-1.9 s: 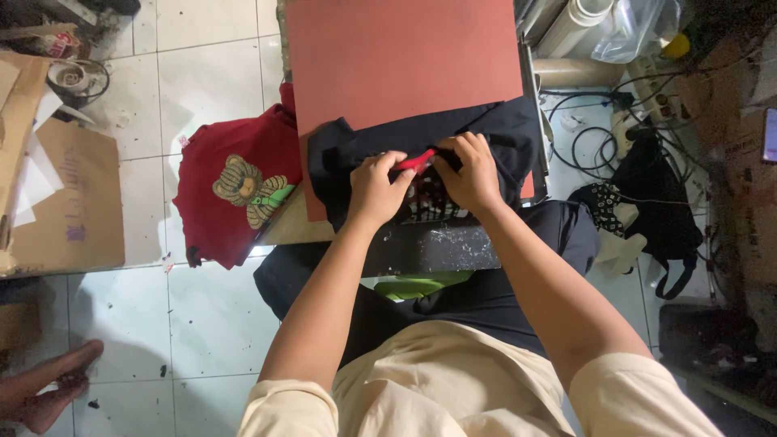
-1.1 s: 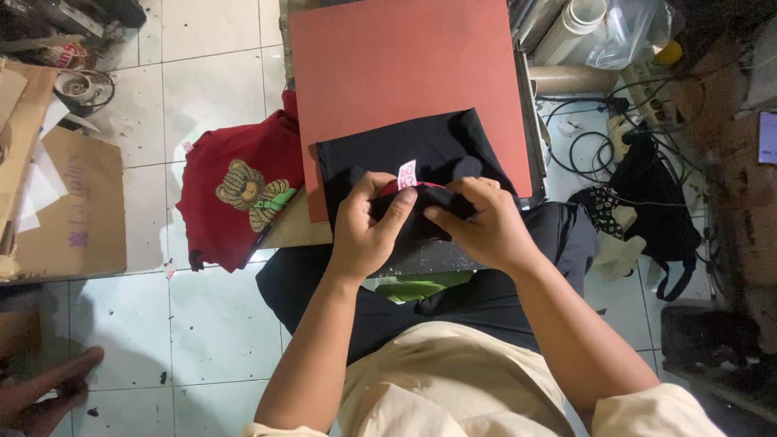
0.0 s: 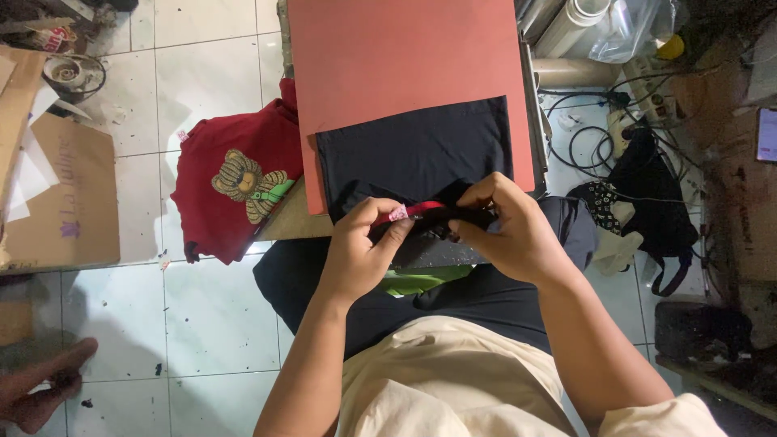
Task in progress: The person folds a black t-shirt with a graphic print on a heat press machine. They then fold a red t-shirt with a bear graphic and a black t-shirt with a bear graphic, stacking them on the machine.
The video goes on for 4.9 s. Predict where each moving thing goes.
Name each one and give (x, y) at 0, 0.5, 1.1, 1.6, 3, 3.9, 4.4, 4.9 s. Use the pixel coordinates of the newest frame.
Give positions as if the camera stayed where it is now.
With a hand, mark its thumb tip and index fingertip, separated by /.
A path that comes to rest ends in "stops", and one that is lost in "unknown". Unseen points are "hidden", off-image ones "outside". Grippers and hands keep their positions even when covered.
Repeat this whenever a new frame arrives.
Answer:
left hand: (408, 220)/(404, 216) (420, 242)/(417, 206) (415, 212)/(414, 209) (422, 220)/(403, 182) (412, 225)/(407, 209) (420, 233)/(422, 220) (418, 223)/(420, 224) (425, 219)/(423, 221)
right hand: (455, 228)/(456, 201) (452, 236)/(461, 220) (445, 225)/(453, 213) (452, 213)/(452, 212) (461, 217)/(463, 203) (449, 228)/(449, 223) (447, 228)/(449, 227) (426, 237)/(433, 181)

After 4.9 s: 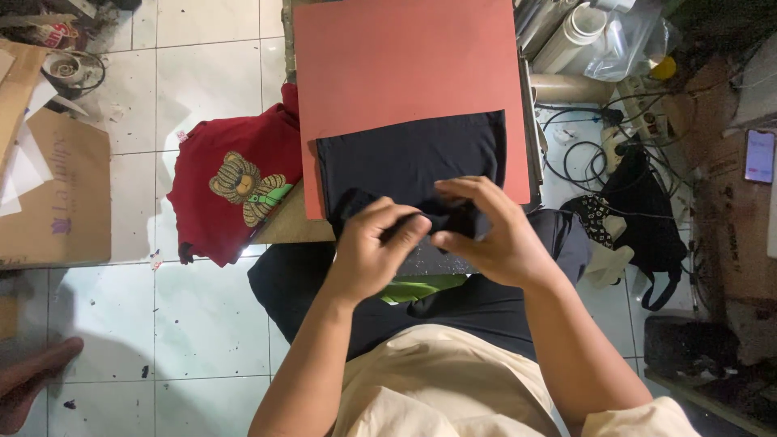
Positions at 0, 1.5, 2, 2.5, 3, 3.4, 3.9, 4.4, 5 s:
black t-shirt with graphic print: (413, 177) (416, 174) (416, 174) (417, 175) (416, 172) (419, 171) (431, 162) (436, 156) (444, 152)
left hand: (427, 224)/(425, 226) (414, 212)/(412, 207) (426, 221)/(418, 213) (432, 222)/(418, 217) (432, 235)/(428, 224) (426, 229)/(425, 218) (425, 217)/(427, 215) (450, 221)/(447, 216) (454, 226)/(445, 221)
right hand: (428, 241)/(436, 186) (427, 229)/(429, 199) (440, 211)/(439, 212) (435, 219)/(435, 216) (442, 232)/(451, 223) (444, 228)/(450, 217) (460, 225)/(466, 218) (480, 218)/(485, 212) (483, 224)/(489, 217)

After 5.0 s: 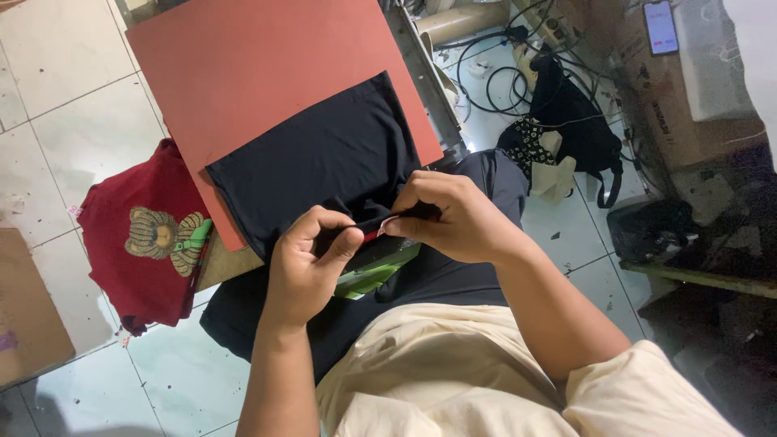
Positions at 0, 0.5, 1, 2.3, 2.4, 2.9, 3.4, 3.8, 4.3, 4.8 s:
black t-shirt with graphic print: (323, 166) (309, 178) (305, 179) (306, 182) (305, 182) stops
left hand: (364, 236)/(356, 232) (353, 245)/(347, 229) (350, 249)/(340, 233) (341, 239)/(336, 226) (336, 239)/(332, 226) (329, 252)/(316, 244) (337, 251)/(344, 237) (332, 252)/(324, 244) (320, 242)/(321, 236) (336, 247)/(335, 240)
right hand: (389, 225)/(391, 217) (374, 218)/(366, 199) (367, 240)/(356, 220) (365, 251)/(347, 229) (363, 245)/(342, 227) (393, 191)/(392, 179) (353, 252)/(335, 221) (368, 242)/(359, 218) (365, 227)/(360, 211) (358, 237)/(351, 221)

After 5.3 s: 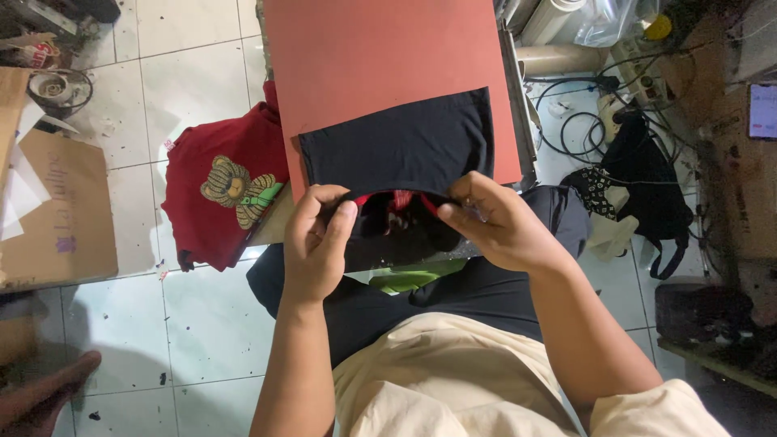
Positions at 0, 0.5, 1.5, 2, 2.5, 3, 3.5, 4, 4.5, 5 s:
left hand: (353, 207)/(359, 205) (419, 241)/(410, 195) (370, 210)/(361, 210) (381, 228)/(365, 210) (357, 199)/(352, 195) (358, 190)/(350, 191) (419, 217)/(418, 208) (410, 213)/(415, 213) (413, 225)/(418, 222) (395, 225)/(389, 217)
right hand: (446, 214)/(447, 211) (435, 226)/(434, 214) (477, 194)/(475, 176) (482, 183)/(484, 164) (475, 188)/(477, 167) (469, 191)/(472, 172) (437, 215)/(435, 198) (420, 218)/(424, 202) (423, 245)/(419, 208) (478, 193)/(488, 183)

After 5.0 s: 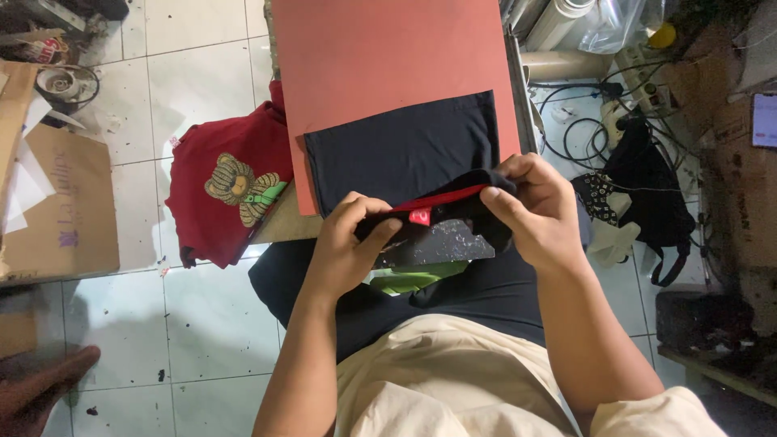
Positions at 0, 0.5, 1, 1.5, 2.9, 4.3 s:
black t-shirt with graphic print: (404, 164) (406, 163) (403, 165) (403, 166) (404, 177) (403, 109)
left hand: (398, 226)/(392, 218) (398, 216)/(389, 203) (413, 237)/(410, 201) (396, 215)/(379, 211) (314, 251)/(305, 232) (301, 150)/(301, 157)
right hand: (481, 196)/(491, 186) (465, 202)/(468, 163) (435, 221)/(428, 206) (428, 251)/(429, 214) (507, 221)/(512, 212) (503, 122)/(503, 123)

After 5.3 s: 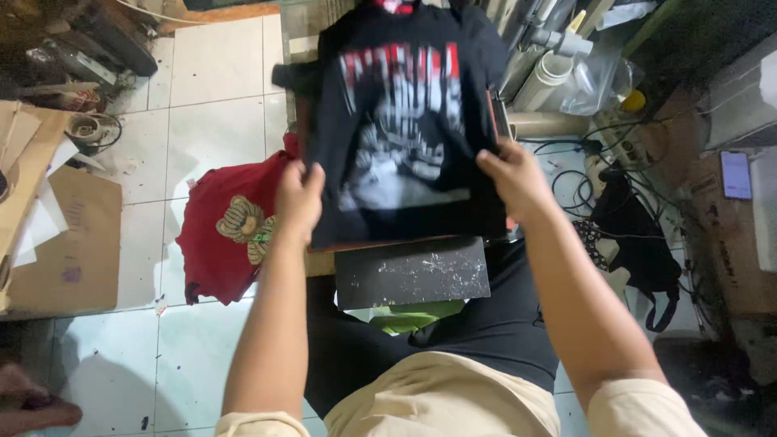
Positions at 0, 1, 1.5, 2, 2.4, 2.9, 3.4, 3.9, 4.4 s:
black t-shirt with graphic print: (403, 127) (401, 148) (412, 159) (408, 101) (400, 140) (401, 144) (401, 148) (400, 147) (398, 137)
left hand: (323, 163)/(311, 166) (333, 184)/(316, 191) (254, 146)/(268, 140) (288, 118)/(297, 126) (334, 203)/(324, 206) (338, 225)/(324, 232) (363, 257)/(349, 231) (365, 251)/(336, 226) (365, 241)/(333, 215)
right hand: (475, 155)/(477, 146) (485, 169)/(486, 161) (561, 107)/(572, 78) (528, 91)/(533, 66) (489, 184)/(491, 181) (488, 202)/(505, 196) (471, 244)/(477, 210) (467, 237)/(484, 204) (465, 223)/(482, 191)

